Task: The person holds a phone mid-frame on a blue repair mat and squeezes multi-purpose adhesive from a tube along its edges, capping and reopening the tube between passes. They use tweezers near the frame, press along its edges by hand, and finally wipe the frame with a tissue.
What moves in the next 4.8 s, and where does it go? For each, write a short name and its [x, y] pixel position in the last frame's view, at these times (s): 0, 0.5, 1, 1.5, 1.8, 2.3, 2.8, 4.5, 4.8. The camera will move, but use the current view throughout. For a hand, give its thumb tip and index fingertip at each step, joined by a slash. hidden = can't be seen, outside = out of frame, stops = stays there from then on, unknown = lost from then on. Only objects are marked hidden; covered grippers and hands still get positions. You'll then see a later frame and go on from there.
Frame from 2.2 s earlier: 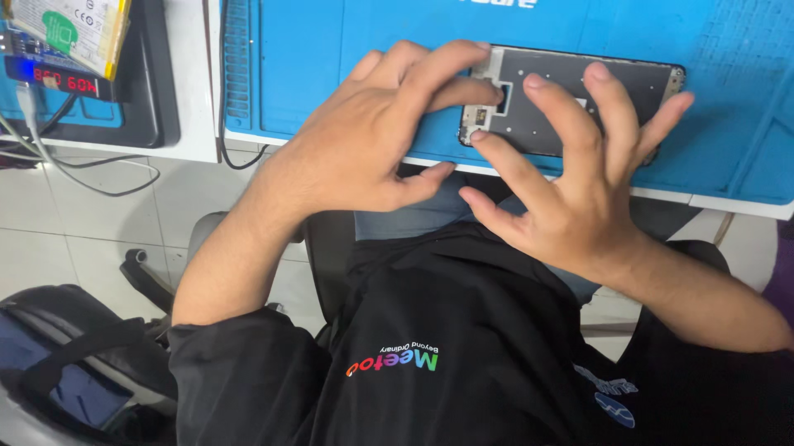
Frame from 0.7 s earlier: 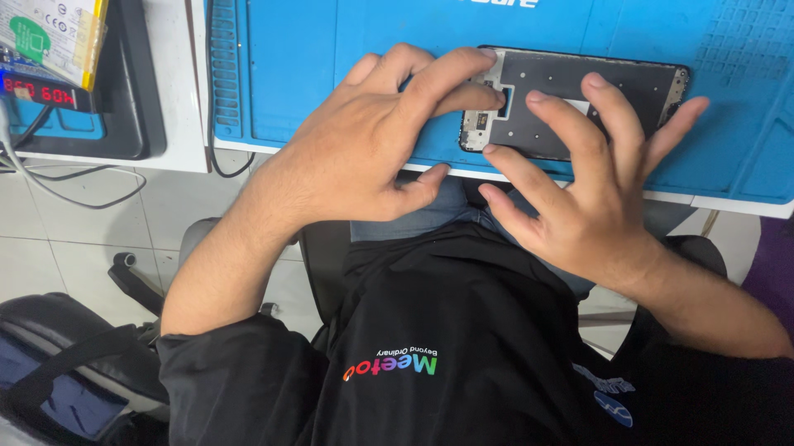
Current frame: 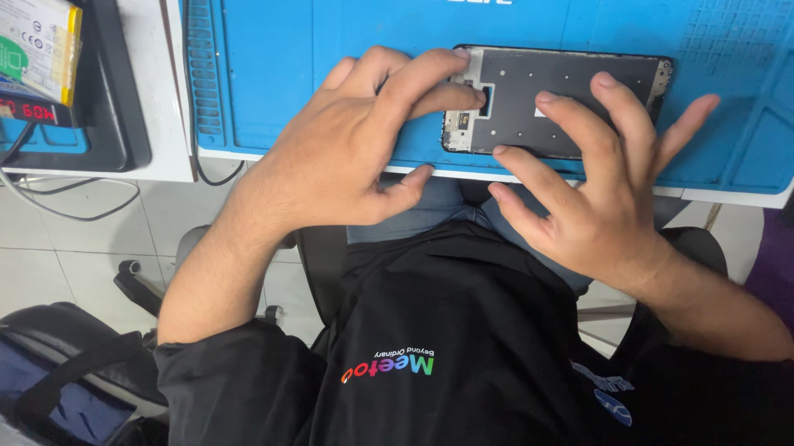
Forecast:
left hand: [414, 173]/[448, 61] [413, 173]/[445, 65] [412, 169]/[442, 63] [408, 173]/[448, 61] [410, 171]/[442, 59] [410, 170]/[438, 62] [408, 170]/[432, 67] [411, 170]/[436, 62] [417, 175]/[443, 64]
right hand: [515, 198]/[509, 168] [531, 198]/[525, 168] [542, 200]/[541, 170] [555, 202]/[560, 174] [564, 202]/[572, 173] [583, 207]/[595, 177] [596, 209]/[618, 175] unknown

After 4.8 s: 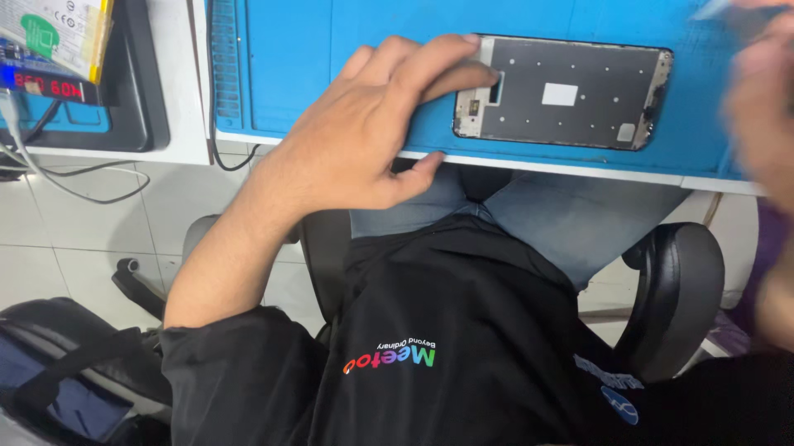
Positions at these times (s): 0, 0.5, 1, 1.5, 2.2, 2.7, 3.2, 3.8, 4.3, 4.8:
phone mid-frame: [562, 93] [562, 88] [561, 92] [561, 93] [560, 92] [560, 93] [557, 95] [547, 98] [556, 86] [556, 86]
curved metal tweezers: hidden [539, 125] [519, 136] [529, 149] [548, 151] [566, 161] [597, 166] [641, 171] [680, 168] [677, 179]
left hand: [423, 159]/[453, 42] [425, 166]/[471, 37] [428, 163]/[468, 38] [426, 163]/[476, 42] [422, 160]/[475, 41] [420, 161]/[460, 51] [415, 162]/[465, 53] [411, 162]/[446, 52] [482, 177]/[489, 76] [560, 94]/outside

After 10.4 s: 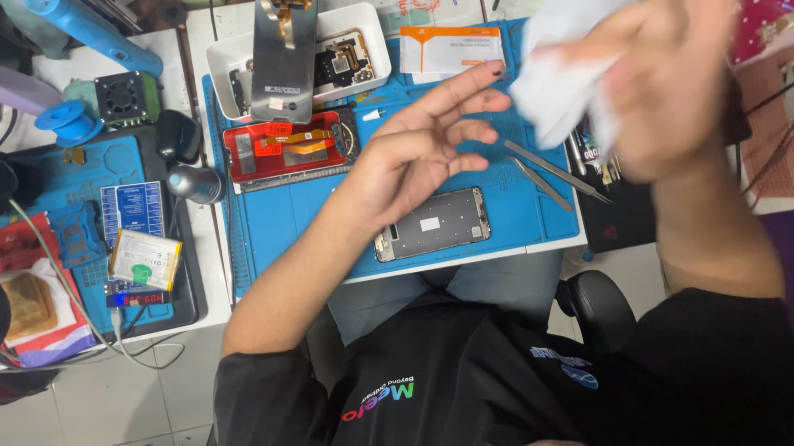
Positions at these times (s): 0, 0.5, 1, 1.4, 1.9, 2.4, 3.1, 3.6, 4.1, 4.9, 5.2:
phone mid-frame: [432, 224] [432, 224] [432, 224] [432, 224] [432, 224] [432, 224] [432, 224] [432, 224] [432, 224] [420, 234] [414, 238]
white tissue: hidden [582, 87] [590, 68] [575, 68] [565, 70] [525, 111] [503, 120] hidden hidden [550, 134] [550, 134]
left hand: [443, 158]/[488, 70] [505, 124]/[516, 113] [493, 134]/[510, 108] [480, 143]/[515, 96] [468, 157]/[510, 109] [464, 147]/[507, 112] [449, 155]/[496, 113] [401, 264]/[377, 174] [396, 280]/[366, 188] [443, 230]/[446, 159] [426, 236]/[446, 170]

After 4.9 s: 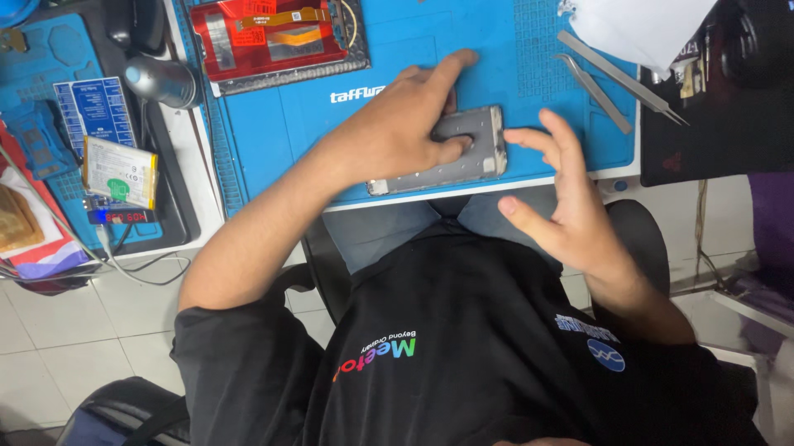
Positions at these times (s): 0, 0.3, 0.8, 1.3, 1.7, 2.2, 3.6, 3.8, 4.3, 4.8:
phone mid-frame: [434, 151] [427, 156] [449, 43] [441, 52] [461, 50] [434, 148] [440, 140] [440, 140] [439, 139] [429, 148]
curved metal tweezers: [598, 94] [598, 94] [598, 94] [598, 94] [598, 94] [598, 94] [417, 92] [432, 91] [476, 92] [496, 149]
left hand: [463, 147]/[475, 52] [442, 155]/[473, 69] [421, 49]/outside [410, 53]/outside [411, 61]/outside [373, 146]/[337, 87] [402, 142]/[352, 84] [402, 143]/[352, 84] [399, 142]/[348, 83] [405, 188]/[370, 130]
right hand: [500, 203]/[543, 113] [494, 211]/[541, 112] [527, 177]/[589, 43] [532, 187]/[624, 49] [608, 149]/[656, 28] [583, 124]/[621, 69] [428, 110]/[403, 102] [441, 109]/[417, 102] [484, 109]/[465, 105] [485, 160]/[479, 168]

